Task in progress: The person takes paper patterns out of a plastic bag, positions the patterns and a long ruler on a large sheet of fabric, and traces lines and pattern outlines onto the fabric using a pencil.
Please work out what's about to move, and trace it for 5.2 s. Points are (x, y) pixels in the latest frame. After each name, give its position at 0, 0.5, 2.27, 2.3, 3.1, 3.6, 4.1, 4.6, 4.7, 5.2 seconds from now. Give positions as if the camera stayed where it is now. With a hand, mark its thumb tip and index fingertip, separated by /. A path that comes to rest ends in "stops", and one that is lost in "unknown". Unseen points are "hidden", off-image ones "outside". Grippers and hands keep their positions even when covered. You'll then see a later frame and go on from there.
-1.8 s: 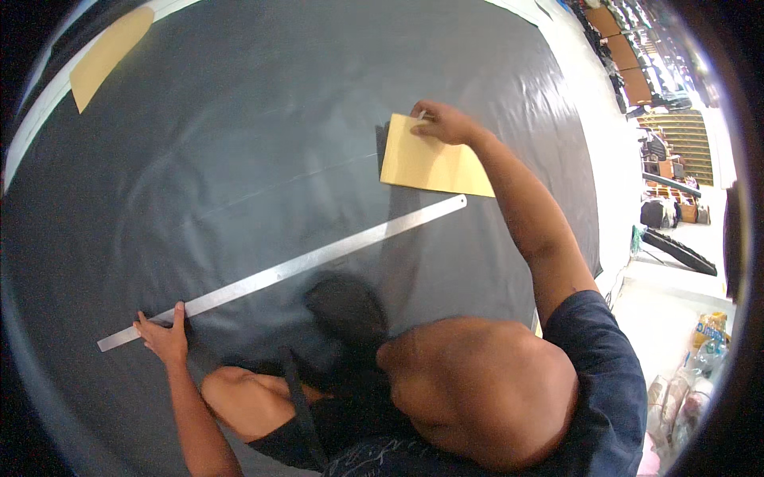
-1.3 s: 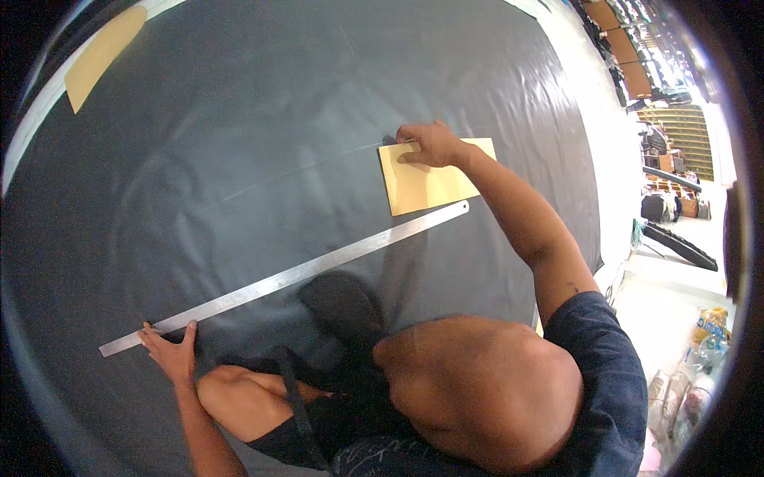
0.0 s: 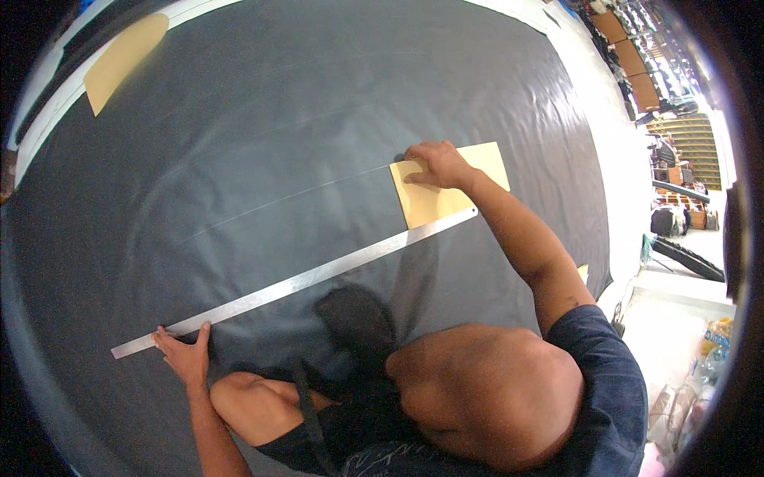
rectangular yellow paper pattern: (449, 187) (443, 189) (185, 292) (185, 292) (193, 287) (434, 180) (461, 191) (457, 186) (457, 186) (467, 172)
thin yellow pencil: hidden hidden (152, 262) (152, 262) (157, 256) (403, 146) (424, 162) hidden hidden hidden
left hand: (203, 327)/(156, 327) (200, 331)/(154, 331) (179, 338)/(156, 343) unknown
right hand: (408, 182)/(408, 160) (406, 181)/(407, 160) (157, 274)/(156, 261) (158, 274)/(156, 261) (164, 268)/(162, 253) (398, 160)/(394, 146) (424, 172)/(419, 157) (418, 173)/(415, 158) (420, 175)/(419, 160) (348, 118)/(355, 115)

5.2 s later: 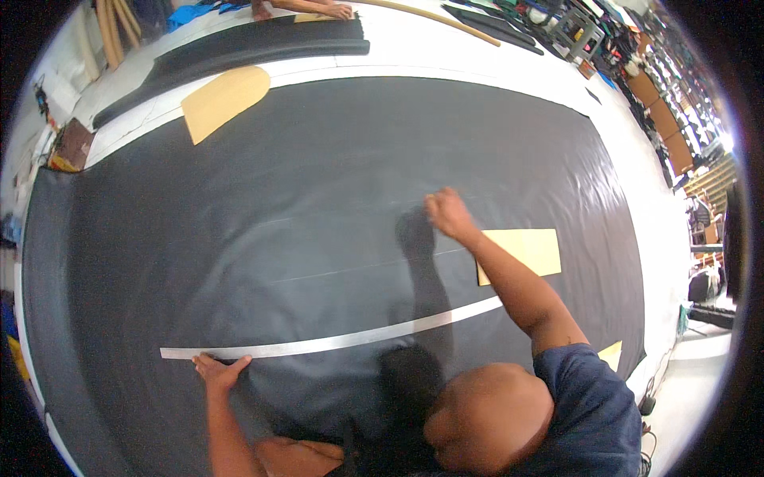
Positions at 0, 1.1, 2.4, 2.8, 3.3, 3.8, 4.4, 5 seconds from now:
long steel ruler: (344, 341) (349, 342) (349, 342) (349, 342) (346, 329) (348, 341) (346, 346) (353, 376)
thin yellow pencil: hidden hidden (490, 308) (478, 318) (462, 333) (477, 391) hidden hidden
left hand: (247, 363)/(199, 357) (261, 361)/(209, 356) (242, 362)/(200, 355) (246, 361)/(199, 355) (249, 361)/(197, 349) (255, 385)/(207, 378) (259, 394)/(211, 384) (246, 398)/(205, 385)
right hand: (423, 204)/(428, 202) (216, 350)/(216, 348) (483, 301)/(484, 302) (336, 350)/(329, 343) (454, 326)/(451, 315) (484, 430)/(497, 398) (495, 438)/(494, 412) (485, 253)/(492, 227)

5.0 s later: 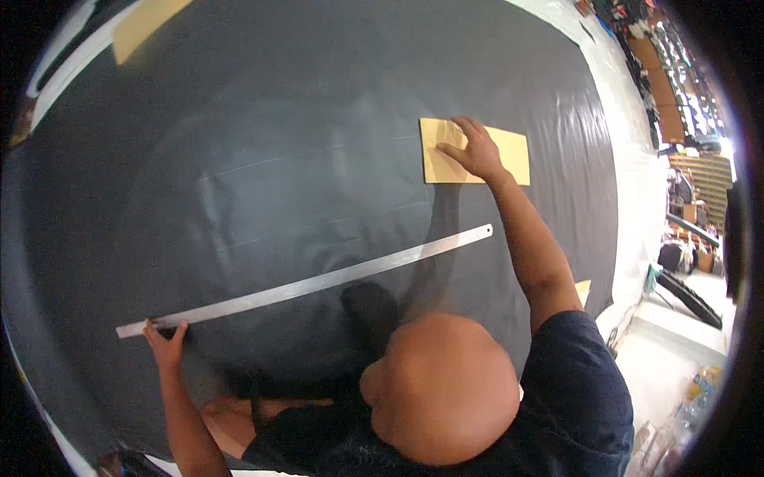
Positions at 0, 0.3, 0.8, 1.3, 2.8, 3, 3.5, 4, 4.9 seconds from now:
rectangular yellow paper pattern: (477, 154) (482, 162) (467, 193) (459, 204) (460, 220) (459, 220) (298, 226) (221, 285) (225, 280)
long steel ruler: (308, 285) (324, 313) (315, 279) (301, 262) (291, 260) (296, 257) (289, 264) (289, 268) (288, 275)
thin yellow pencil: hidden hidden hidden hidden hidden hidden (239, 200) (211, 223) (172, 259)
right hand: (445, 147)/(455, 120) (434, 166)/(444, 124) (410, 187)/(420, 153) (410, 206)/(408, 174) (414, 220)/(410, 188) (416, 217)/(413, 185) (240, 223)/(245, 199) (165, 267)/(170, 250) (173, 272)/(176, 256)

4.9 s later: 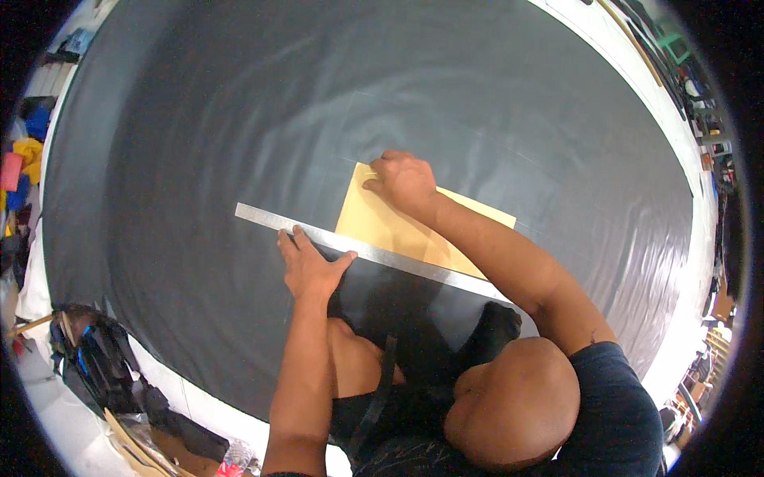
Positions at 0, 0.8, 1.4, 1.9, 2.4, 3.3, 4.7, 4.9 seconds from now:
rectangular yellow paper pattern: (424, 225) (547, 251) (594, 294) (590, 295) (592, 293) (595, 292) (602, 287) (602, 287)
long steel ruler: (389, 258) (427, 272) (450, 283) (444, 281) (444, 281) (445, 282) (400, 267) (400, 267)
thin yellow pencil: (374, 173) (527, 203) (587, 257) (584, 256) (585, 258) (584, 260) (566, 323) (543, 315)
left hand: (351, 256)/(292, 229) (338, 255)/(283, 225) (323, 249)/(274, 220) (318, 247)/(271, 219) (318, 247)/(271, 218) (318, 249)/(272, 221) (329, 251)/(278, 221) (332, 254)/(281, 220)
right hand: (368, 185)/(379, 173) (521, 220)/(527, 205) (579, 265)/(584, 253) (577, 265)/(582, 253) (577, 264)/(584, 254) (581, 264)/(584, 252) (564, 310)/(563, 311) (533, 305)/(534, 302)

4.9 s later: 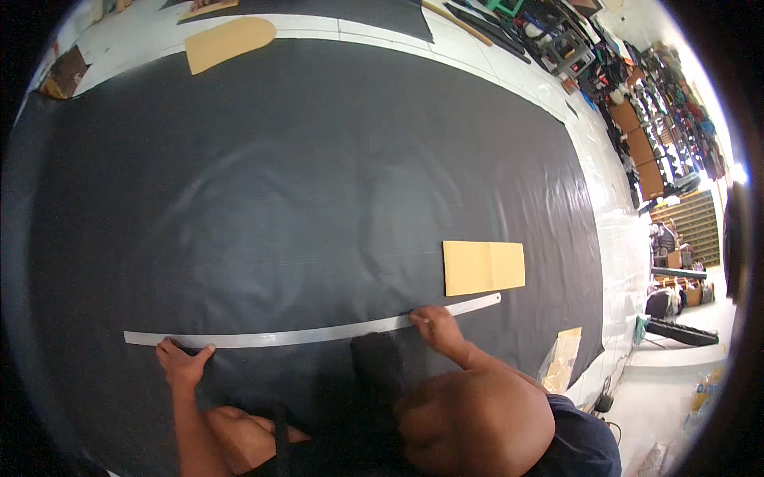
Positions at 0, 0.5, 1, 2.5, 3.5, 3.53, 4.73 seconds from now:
long steel ruler: (319, 334) (319, 334) (319, 334) (319, 334) (319, 334) (319, 334) (328, 312)
thin yellow pencil: (431, 323) (312, 337) (188, 335) (131, 354) (138, 348) (138, 350) (170, 310)
left hand: (210, 351)/(163, 336) (218, 351)/(170, 338) (220, 348)/(170, 337) (185, 413)/(170, 425) (187, 404)/(174, 413) (186, 405)/(173, 414) (410, 289)/(429, 310)
right hand: (416, 319)/(417, 316) (287, 337)/(278, 334) (192, 338)/(189, 333) (139, 360)/(135, 358) (151, 356)/(143, 362) (151, 356)/(142, 362) (181, 312)/(176, 329)

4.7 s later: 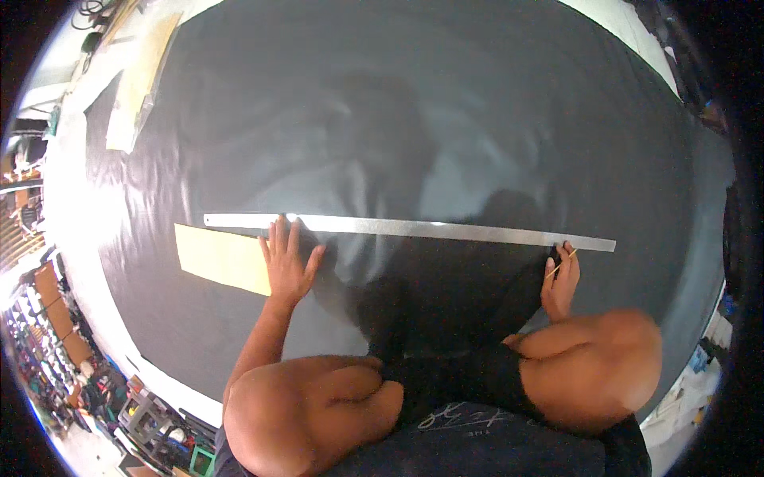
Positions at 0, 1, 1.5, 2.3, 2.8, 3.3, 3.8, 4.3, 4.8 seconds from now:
rectangular yellow paper pattern: (223, 258) (284, 224) (283, 254) (461, 203) (468, 204) (462, 205) (388, 204) (364, 191) (358, 189)
long steel ruler: (408, 229) (410, 133) (410, 133) (410, 129) (417, 133) (413, 116) (428, 106) stops
thin yellow pencil: (561, 262) (555, 212) (553, 216) (544, 217) (498, 192) (453, 191) (407, 184) (414, 192) (413, 190)
left hand: (316, 248)/(293, 220) (319, 249)/(283, 235) (286, 307)/(285, 283) (245, 168)/(233, 155) (264, 145)/(236, 142) (271, 117)/(243, 111) (368, 217)/(339, 196) (343, 206)/(312, 187) (340, 207)/(310, 187)
right hand: (551, 257)/(562, 242) (545, 214)/(548, 198) (540, 221)/(544, 204) (538, 228)/(532, 211) (480, 204)/(487, 187) (425, 219)/(442, 182) (394, 203)/(390, 168) (404, 211)/(395, 178) (401, 208)/(393, 175)

